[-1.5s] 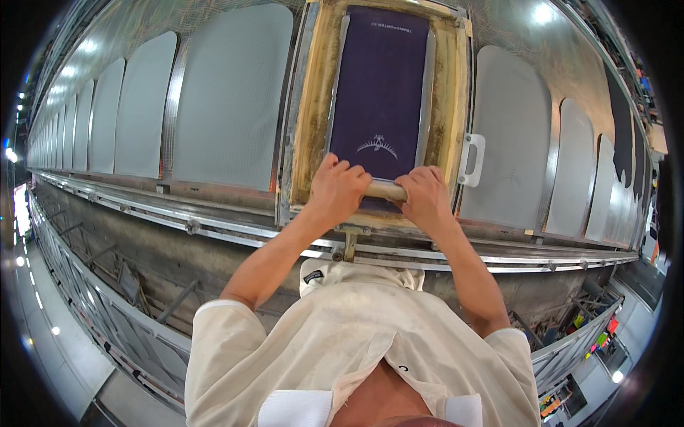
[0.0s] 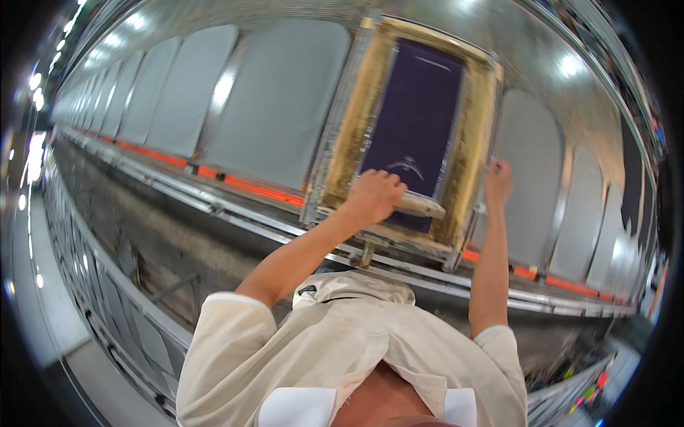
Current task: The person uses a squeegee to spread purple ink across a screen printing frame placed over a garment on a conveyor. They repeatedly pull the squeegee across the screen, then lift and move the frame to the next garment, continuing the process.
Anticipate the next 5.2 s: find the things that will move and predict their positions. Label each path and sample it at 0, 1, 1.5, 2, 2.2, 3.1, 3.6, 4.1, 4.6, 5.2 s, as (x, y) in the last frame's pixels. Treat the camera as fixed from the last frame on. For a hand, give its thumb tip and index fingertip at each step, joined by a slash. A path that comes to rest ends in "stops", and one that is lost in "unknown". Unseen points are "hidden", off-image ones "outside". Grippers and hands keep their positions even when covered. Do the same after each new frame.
screen printing frame with purple stencil: (410, 132) (288, 99) (287, 98) (285, 100) (289, 100) (288, 99) (289, 100) (215, 84) (208, 89) (210, 92)
wooden-handled squeegee: (402, 201) (254, 187) (312, 32) (303, 53) (269, 142) (314, 30) (257, 167) (189, 147) (176, 151) (233, 22)
left hand: (389, 202)/(392, 193) (250, 186)/(257, 174) (306, 35)/(308, 30) (298, 57)/(303, 47) (256, 138)/(267, 133) (307, 37)/(310, 28) (248, 168)/(257, 160) (185, 151)/(189, 143) (173, 153)/(178, 145) (227, 30)/(229, 22)
right hand: (494, 157)/(496, 164) (369, 115)/(374, 124) (367, 122)/(370, 132) (367, 119)/(372, 127) (374, 112)/(377, 121) (371, 124)/(375, 130) (378, 115)/(383, 120) (275, 91)/(283, 95) (257, 94)/(263, 100) (256, 106)/(260, 112)

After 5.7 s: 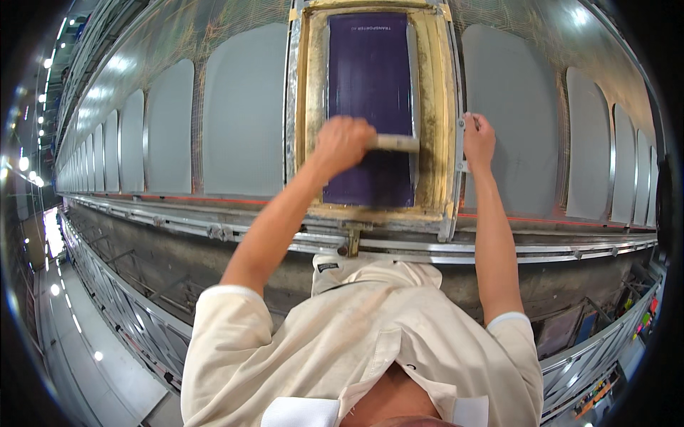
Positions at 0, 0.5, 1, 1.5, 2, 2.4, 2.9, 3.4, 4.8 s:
screen printing frame with purple stencil: (370, 108) (373, 111) (372, 110) (371, 105) (271, 99) (275, 102) (270, 108) stops
wooden-handled squeegee: (376, 142) (372, 52) (375, 33) (368, 196) (265, 185) (256, 214) (259, 53) (267, 21) (259, 67)
left hand: (360, 143)/(367, 135) (359, 61)/(362, 52) (368, 45)/(362, 36) (358, 201)/(368, 191) (261, 189)/(261, 180) (250, 215)/(254, 209) (250, 59)/(252, 57) (260, 32)/(256, 26) (257, 73)/(252, 69)
right hand: (467, 114)/(465, 120) (469, 122)/(466, 128) (469, 124)/(465, 131) (468, 110)/(468, 112) (364, 96)/(368, 97) (357, 100)/(362, 103) (339, 85)/(351, 78) (277, 29)/(286, 18) (273, 72)/(278, 61)

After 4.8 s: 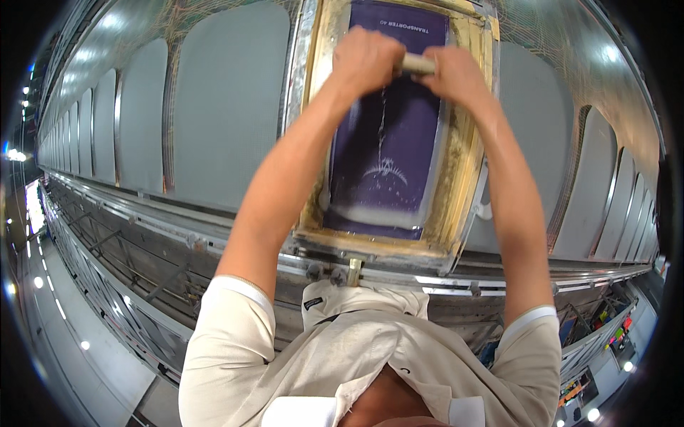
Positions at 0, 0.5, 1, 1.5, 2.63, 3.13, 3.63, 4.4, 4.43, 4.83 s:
screen printing frame with purple stencil: (389, 120) (389, 120) (357, 105) (248, 99) (237, 104) (237, 104) (237, 104) (237, 104) (237, 104) (264, 97)
wooden-handled squeegee: (400, 63) (389, 216) (343, 210) (217, 219) (241, 8) (225, 188) (242, 4) (229, 185) (229, 187) (223, 191)
left hand: (395, 70)/(388, 62) (366, 212)/(372, 206) (319, 213)/(323, 202) (206, 218)/(208, 211) (231, 22)/(229, 13) (213, 183)/(214, 177) (231, 16)/(228, 8) (216, 185)/(216, 176) (216, 185)/(216, 178) (212, 190)/(214, 184)
right hand: (418, 78)/(427, 67) (488, 152)/(500, 145) (482, 127)/(484, 137) (332, 101)/(343, 106) (259, 15)/(267, 2) (251, 191)/(243, 177) (263, 11)/outside (247, 185)/(258, 159) (248, 172)/(265, 146) (344, 100)/(353, 106)

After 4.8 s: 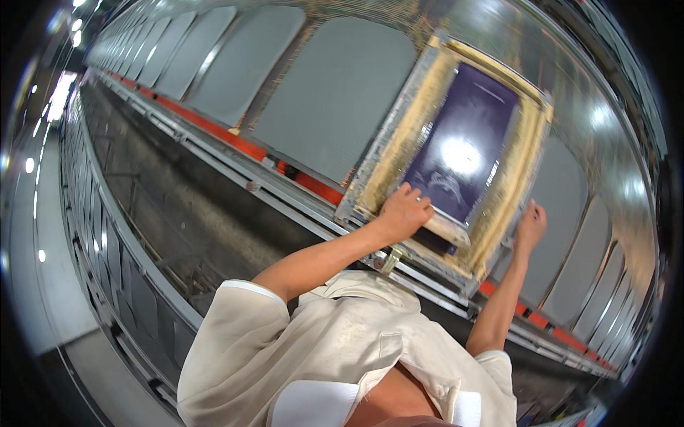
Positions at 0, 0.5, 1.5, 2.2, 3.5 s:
screen printing frame with purple stencil: (457, 155) (363, 92) (351, 95) stops
wooden-handled squeegee: (433, 222) (317, 159) (385, 24) (321, 148) (318, 151)
left hand: (417, 215)/(423, 211) (298, 162)/(311, 151) (374, 30)/(379, 23) (304, 143)/(313, 135) (302, 146)/(313, 137)
right hand: (532, 200)/(529, 204) (443, 133)/(442, 140) (398, 37)/(412, 27) (341, 159)/(343, 145) (336, 162)/(341, 149)

